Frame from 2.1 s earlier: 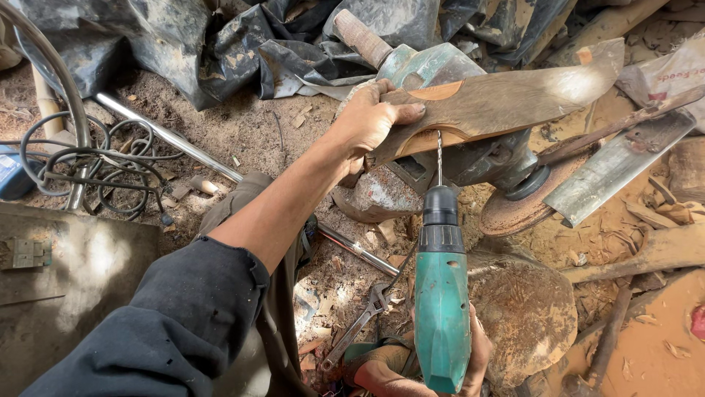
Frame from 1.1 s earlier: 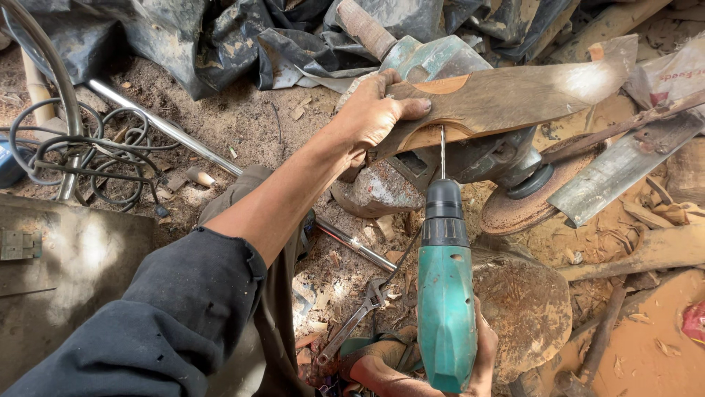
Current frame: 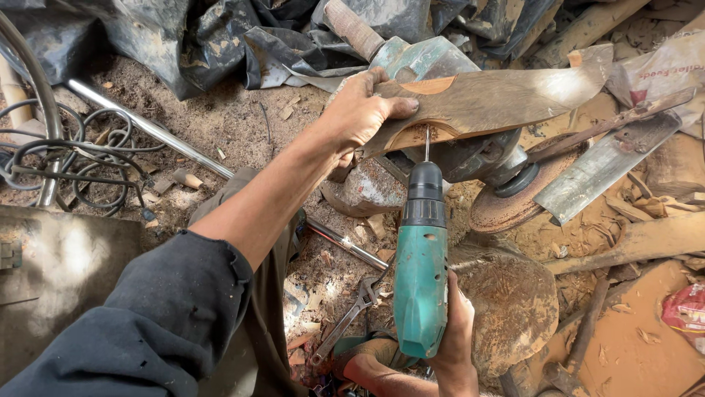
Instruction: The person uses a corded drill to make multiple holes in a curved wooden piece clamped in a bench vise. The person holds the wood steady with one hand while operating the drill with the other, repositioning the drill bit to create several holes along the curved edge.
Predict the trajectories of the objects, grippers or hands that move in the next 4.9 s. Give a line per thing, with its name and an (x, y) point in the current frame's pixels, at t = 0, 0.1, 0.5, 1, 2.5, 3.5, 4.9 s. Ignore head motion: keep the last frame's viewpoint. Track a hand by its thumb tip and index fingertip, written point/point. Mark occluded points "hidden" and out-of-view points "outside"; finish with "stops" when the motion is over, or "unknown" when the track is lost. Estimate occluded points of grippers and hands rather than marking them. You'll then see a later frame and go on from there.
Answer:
green corded drill: (422, 267) (419, 268) (411, 284) (430, 294) (442, 296) (433, 289) (440, 277)
curved wooden piece: (488, 100) (485, 104) (490, 107) (557, 66) (493, 88) (489, 96) (486, 97)
left hand: (416, 107)/(401, 82) (418, 109)/(405, 86) (418, 96)/(407, 80) (419, 93)/(416, 61) (404, 86)/(406, 103) (422, 104)/(408, 87) (417, 105)/(390, 76)
right hand: (403, 312)/(442, 271) (405, 304)/(438, 263) (406, 321)/(444, 284) (440, 319)/(448, 290) (463, 305)/(438, 294) (467, 302)/(444, 297) (473, 283)/(442, 285)

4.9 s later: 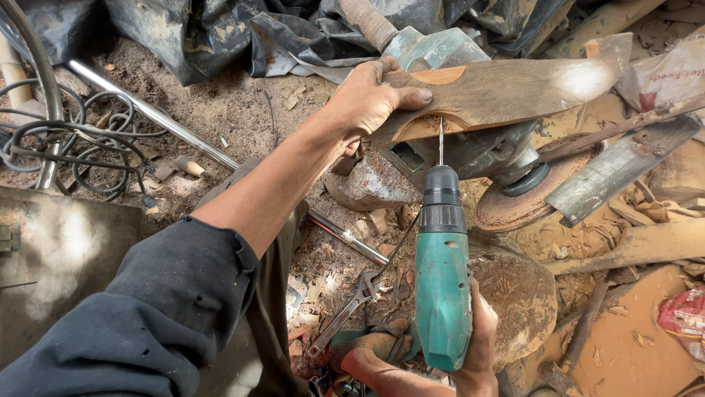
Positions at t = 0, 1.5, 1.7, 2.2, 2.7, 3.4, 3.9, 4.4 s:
green corded drill: (443, 273) (399, 256) (398, 257) (408, 277) (448, 283) (397, 270) (408, 246) (408, 282)
curved wooden piece: (501, 90) (509, 106) (508, 106) (503, 89) (495, 71) (498, 67) (508, 70) (512, 77)
left hand: (430, 96)/(401, 65) (420, 123)/(413, 93) (424, 126)/(418, 89) (422, 95)/(399, 65) (414, 77)/(406, 83) (425, 93)/(383, 79) (424, 87)/(412, 78) (425, 87)/(419, 84)
right hand: (477, 281)/(444, 281) (409, 268)/(430, 246) (403, 266)/(427, 248) (419, 291)/(442, 269) (425, 307)/(435, 278) (382, 304)/(431, 262) (427, 276)/(445, 244) (444, 285)/(407, 277)

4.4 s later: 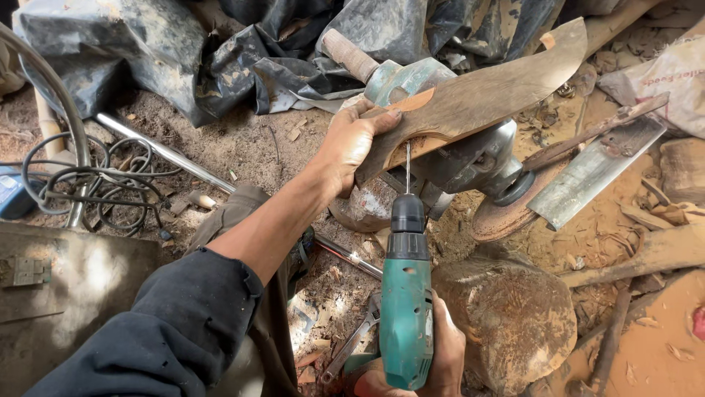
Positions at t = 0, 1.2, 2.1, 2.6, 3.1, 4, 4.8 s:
green corded drill: (407, 299) (395, 281) (486, 312) (486, 289) (481, 267) (484, 274) (493, 262)
curved wooden piece: (476, 99) (481, 101) (473, 117) (473, 125) (477, 123) (485, 119) (499, 123)
left hand: (399, 116)/(396, 114) (406, 117)/(400, 114) (387, 100)/(387, 107) (393, 108)/(391, 106) (396, 115)/(390, 105) (407, 116)/(408, 112) (405, 113)/(404, 112)
right hand: (441, 299)/(406, 294) (404, 313)/(428, 271) (446, 341)/(460, 301) (455, 318)/(454, 280) (448, 296)/(444, 268) (469, 306)/(452, 279) (487, 296)/(463, 273)

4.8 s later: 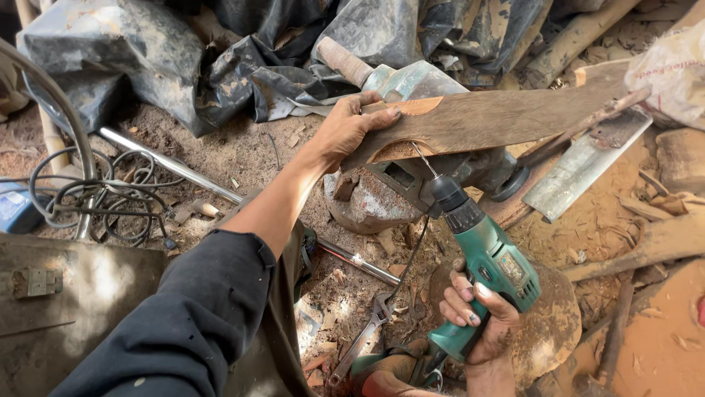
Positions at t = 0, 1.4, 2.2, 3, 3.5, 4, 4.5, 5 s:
green corded drill: (490, 257) (404, 265) (395, 256) (467, 276) (501, 212) (537, 236) (506, 235) (454, 229)
curved wooden piece: (490, 119) (463, 87) (465, 91) (462, 77) (424, 111) (387, 129) (358, 140) (361, 164)
left hand: (398, 112)/(397, 112) (397, 111)/(382, 100) (397, 111)/(390, 105) (396, 140)/(387, 123) (400, 175)/(397, 178) (406, 177)/(446, 152) (416, 159)/(377, 99) (407, 189)/(407, 106)
right hand: (485, 290)/(461, 269) (403, 301)/(433, 257) (418, 297)/(432, 252) (435, 305)/(483, 276) (457, 240)/(481, 227) (492, 264)/(516, 239) (465, 264)/(477, 248) (426, 264)/(452, 243)

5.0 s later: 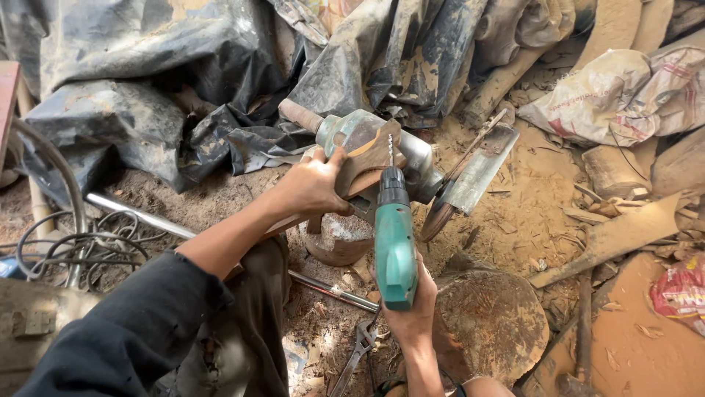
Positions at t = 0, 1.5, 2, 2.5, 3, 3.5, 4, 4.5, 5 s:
green corded drill: (394, 240) (359, 277) (373, 268) (381, 284) (386, 270) (403, 300) (461, 286) (449, 275) (440, 259)
curved wooden piece: (314, 198) (328, 208) (332, 203) (330, 207) (322, 210) (322, 206) (319, 195) (312, 179) (312, 175)
left hand: (354, 214)/(345, 149) (358, 152)/(346, 156) (361, 153)/(350, 153) (360, 157)/(348, 157) (359, 160)/(347, 159) (358, 158)/(346, 156) (366, 154)/(341, 158) (361, 144)/(341, 157) (364, 139)/(340, 151)
right hand: (376, 274)/(394, 252) (351, 312)/(381, 269) (390, 289)/(400, 256) (388, 317)/(409, 274) (410, 296)/(412, 259) (403, 328)/(425, 285) (440, 315)/(437, 289) (435, 299)/(421, 281) (432, 282)/(416, 269)

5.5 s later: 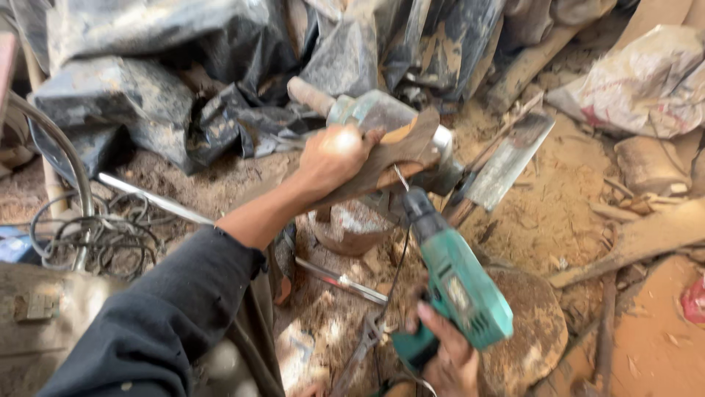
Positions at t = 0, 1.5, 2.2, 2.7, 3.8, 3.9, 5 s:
green corded drill: (454, 278) (477, 281) (476, 287) (463, 261) (430, 293) (429, 295) (492, 299)
curved wooden piece: (331, 182) (335, 183) (336, 175) (336, 174) (343, 188) (341, 189) (323, 164)
left hand: (379, 131)/(353, 148) (382, 134)/(363, 146) (393, 132)/(369, 141) (390, 132)/(367, 142) (388, 134)/(367, 158) (387, 134)/(366, 157) (367, 142)/(354, 119)
right hand: (418, 311)/(424, 279) (452, 306)/(461, 273) (457, 310)/(447, 284) (454, 284)/(435, 271) (398, 315)/(412, 295) (399, 314)/(418, 294) (452, 319)/(473, 303)

